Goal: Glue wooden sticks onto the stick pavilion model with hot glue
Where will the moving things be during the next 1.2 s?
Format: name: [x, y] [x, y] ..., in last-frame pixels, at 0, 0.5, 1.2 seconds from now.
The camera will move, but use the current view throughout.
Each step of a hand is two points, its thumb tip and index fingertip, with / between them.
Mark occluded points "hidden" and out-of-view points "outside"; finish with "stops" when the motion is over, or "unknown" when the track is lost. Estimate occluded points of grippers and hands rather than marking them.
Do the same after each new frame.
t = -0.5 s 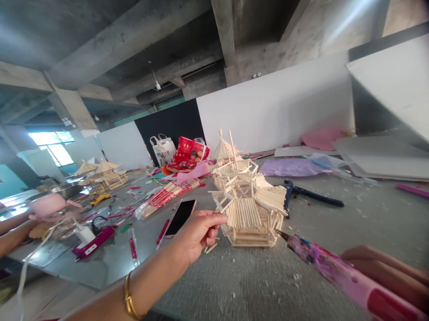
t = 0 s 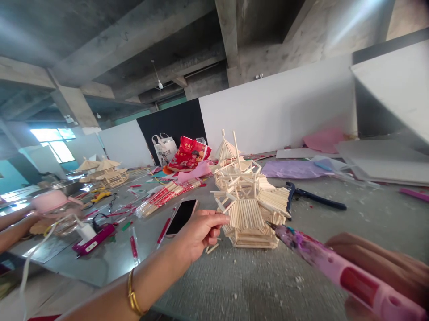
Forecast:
pink hot glue gun: hidden [296, 227] [286, 225]

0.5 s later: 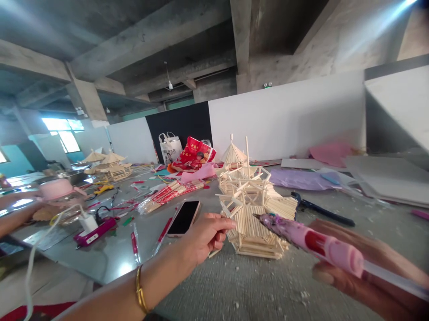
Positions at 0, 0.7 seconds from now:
pink hot glue gun: [310, 239] [298, 236]
right hand: [313, 268]/[305, 253] [306, 268]/[289, 237]

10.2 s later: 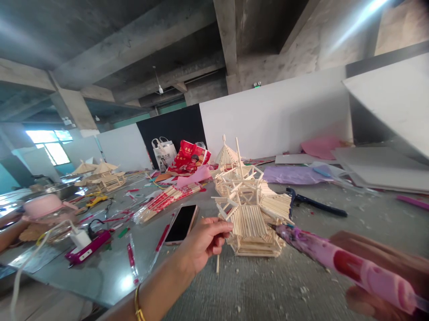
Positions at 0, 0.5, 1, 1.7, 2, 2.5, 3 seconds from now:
pink hot glue gun: hidden hidden [302, 239] [268, 223] [262, 222] stops

